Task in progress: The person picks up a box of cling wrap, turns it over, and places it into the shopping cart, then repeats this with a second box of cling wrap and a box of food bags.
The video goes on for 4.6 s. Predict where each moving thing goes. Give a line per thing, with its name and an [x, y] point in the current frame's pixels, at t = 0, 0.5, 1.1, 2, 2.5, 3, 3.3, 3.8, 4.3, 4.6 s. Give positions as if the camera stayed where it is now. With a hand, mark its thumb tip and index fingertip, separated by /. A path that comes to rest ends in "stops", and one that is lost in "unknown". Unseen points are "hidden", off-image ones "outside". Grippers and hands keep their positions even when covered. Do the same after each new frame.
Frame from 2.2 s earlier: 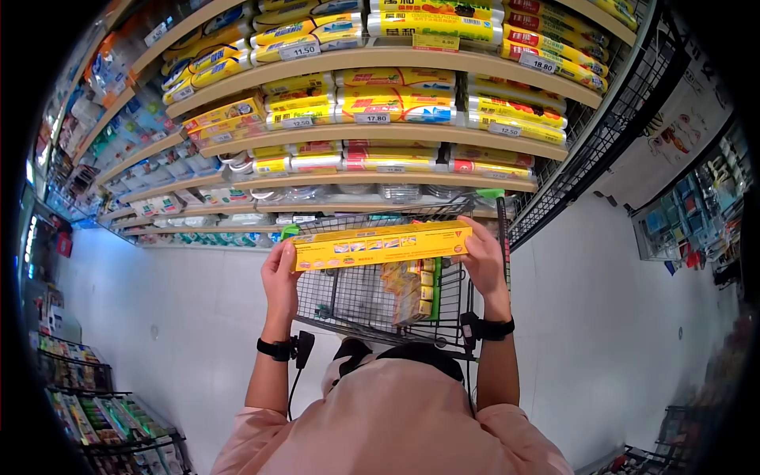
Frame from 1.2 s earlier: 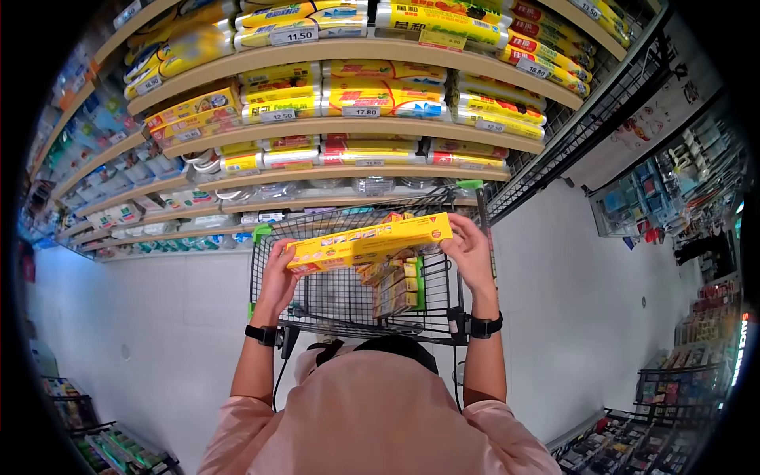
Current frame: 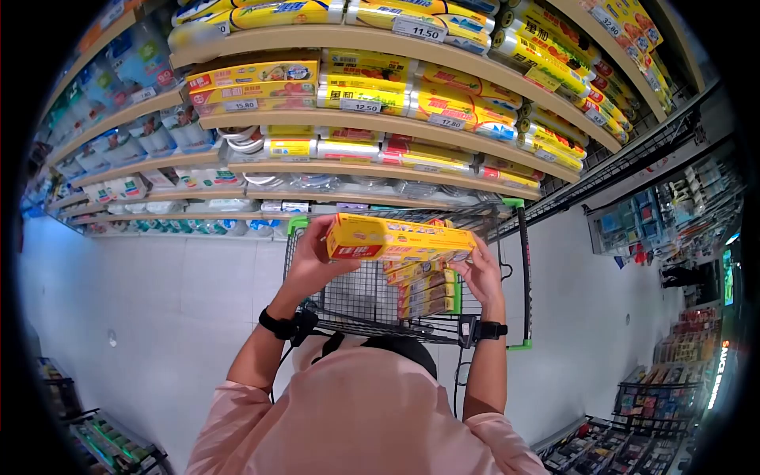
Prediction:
yellow Glad cling wrap box (30 m): [401, 240] [391, 238] [416, 297] [419, 302] stops
left hand: [357, 265]/[345, 218] [334, 236]/[319, 201] [310, 282]/[309, 273] [306, 287]/[307, 284] [312, 267]/[316, 282] [321, 257]/[328, 267] [338, 253]/[344, 260] [350, 254]/[358, 261] [334, 257]/[341, 264] [331, 257]/[337, 264]
right hand: [477, 245]/[469, 232] [458, 251]/[448, 245] [426, 290]/[446, 287] [434, 282]/[441, 274] [442, 281]/[448, 277] [485, 217]/[482, 215] [568, 139]/[571, 132] [625, 19]/outside outside outside

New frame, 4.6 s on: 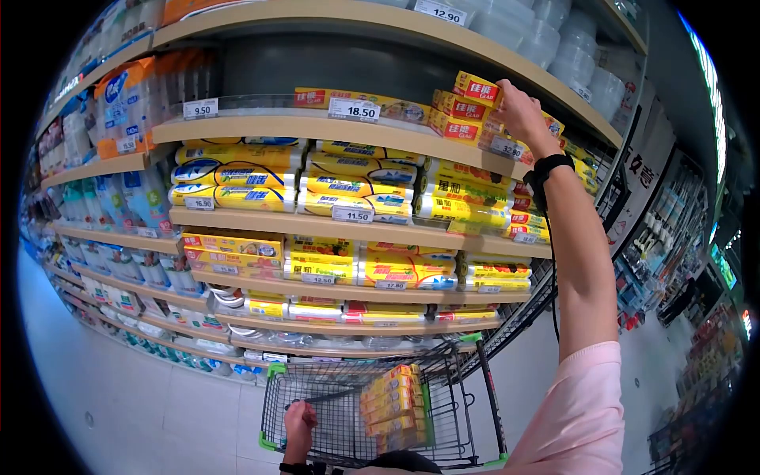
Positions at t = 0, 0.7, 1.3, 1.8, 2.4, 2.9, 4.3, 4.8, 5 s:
yellow Glad cling wrap box (60 m): [508, 104] [477, 236] [354, 364] [329, 370] [319, 367] [322, 364] [304, 380] [333, 372] [339, 380]
left hand: [301, 401]/[307, 407] [299, 379]/[302, 374] [311, 368]/[303, 346] [249, 359]/[264, 357] [247, 374]/[244, 347] [255, 386]/[245, 353] [222, 375]/[237, 365] [290, 408]/[262, 358] [301, 411]/[274, 367]
right hand: [499, 113]/[500, 91] [452, 260]/[426, 231] [356, 383]/[347, 352] [413, 365]/[407, 354] [401, 364]/[399, 345] [401, 362]/[399, 343] [376, 377]/[376, 353] [404, 356]/[383, 360] [402, 359]/[381, 363]

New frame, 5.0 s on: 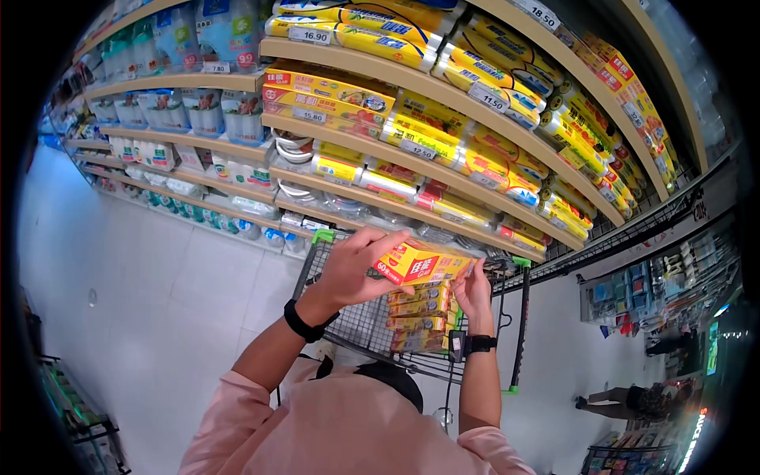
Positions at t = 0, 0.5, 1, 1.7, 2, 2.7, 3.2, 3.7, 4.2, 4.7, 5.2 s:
yellow Glad cling wrap box (60 m): [425, 262] [413, 237] [413, 242] [408, 264] [403, 296] [415, 341] [412, 337] stops
left hand: [407, 290]/[406, 229] [353, 229]/[339, 200] [345, 226]/[339, 206] [342, 262]/[333, 229] [351, 306]/[345, 269] [355, 315]/[357, 304] [368, 307]/[370, 299] [361, 302]/[364, 294] [383, 298]/[383, 290] [465, 331]/[463, 325] [467, 338]/[465, 334]
right hand: [484, 258]/[461, 256] [503, 258]/[482, 247] [501, 258]/[489, 245] [492, 273]/[486, 254] [482, 297]/[478, 284] [435, 337]/[440, 337] [427, 329]/[432, 330] [427, 328]/[442, 325] [453, 321]/[462, 325] [489, 314]/[486, 315] [629, 205]/[636, 192]

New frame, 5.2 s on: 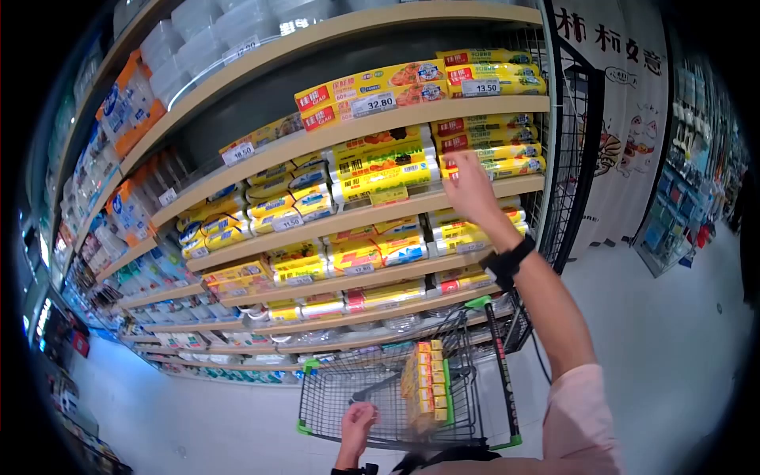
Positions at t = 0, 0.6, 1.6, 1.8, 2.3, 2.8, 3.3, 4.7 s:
yellow Glad cling wrap box (60 m): [372, 83] [368, 83] [364, 192] [385, 300] [399, 367] [395, 370] [411, 369] [414, 372]
left hand: [369, 410]/[370, 407] [356, 406]/[356, 401] [339, 377]/[343, 368] [324, 384]/[320, 350] [338, 390]/[326, 373] [315, 391]/[329, 377] [322, 389]/[336, 371] [350, 391]/[347, 377]
right hand: [447, 182]/[447, 159] [394, 88]/[380, 66] [402, 202]/[384, 167] [421, 307]/[406, 283] [445, 376]/[448, 344] [468, 361]/[469, 333] [486, 349]/[480, 336] [493, 352]/[481, 347]

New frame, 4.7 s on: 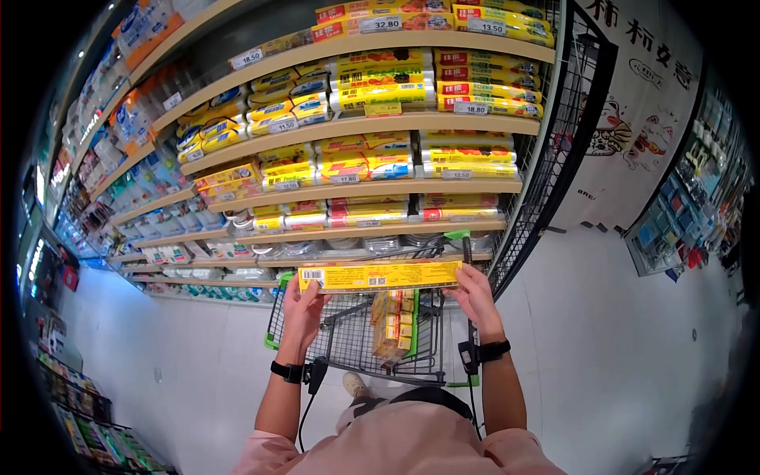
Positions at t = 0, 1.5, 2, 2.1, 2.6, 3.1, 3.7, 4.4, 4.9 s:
yellow Glad cling wrap box (60 m): [379, 277] [389, 290] [385, 291] [385, 294] [388, 307] [402, 338] [419, 370] [422, 373] [419, 367]
left hand: [313, 281]/[312, 270] [315, 297]/[304, 274] [277, 288]/[272, 268] [271, 287]/[268, 268] [262, 297]/[258, 270] [281, 313]/[290, 315] [265, 326]/[270, 327] [261, 332]/[265, 332] [261, 329]/[264, 331]
right hand: [459, 270]/[449, 264] [455, 280]/[453, 259] [393, 276]/[399, 255] [382, 279]/[389, 258] [350, 296]/[364, 267] [361, 313]/[372, 305] [369, 350]/[383, 353] [388, 351]/[400, 354] [387, 341]/[394, 343]

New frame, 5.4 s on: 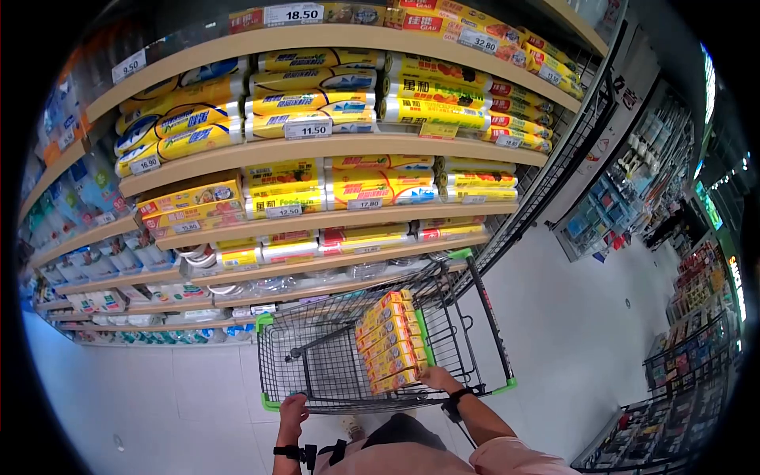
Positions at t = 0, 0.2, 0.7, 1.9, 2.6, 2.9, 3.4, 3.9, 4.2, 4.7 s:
yellow Glad cling wrap box (60 m): [463, 18] [463, 18] [463, 18] [463, 18] [463, 18] [463, 18] [441, 9] [440, 2] outside [482, 176]
black wire shopping cart with green corners: [378, 344] [378, 344] [385, 342] [414, 333] stops
left hand: [304, 398]/[302, 397] [310, 406]/[303, 403] [327, 416]/[320, 417] [402, 345]/[409, 358] [353, 311]/[370, 318] [343, 309]/[358, 313] [338, 304]/[354, 311] [339, 311]/[354, 316] [346, 309]/[361, 315] [404, 290]/[389, 267]
right hand: [418, 380]/[421, 378] [430, 402]/[438, 398] [452, 403]/[451, 398] [492, 370]/[486, 366] [510, 38]/[508, 23] [473, 19]/outside [466, 22]/[462, 3] [464, 17]/outside [474, 10]/outside [501, 183]/[499, 162]

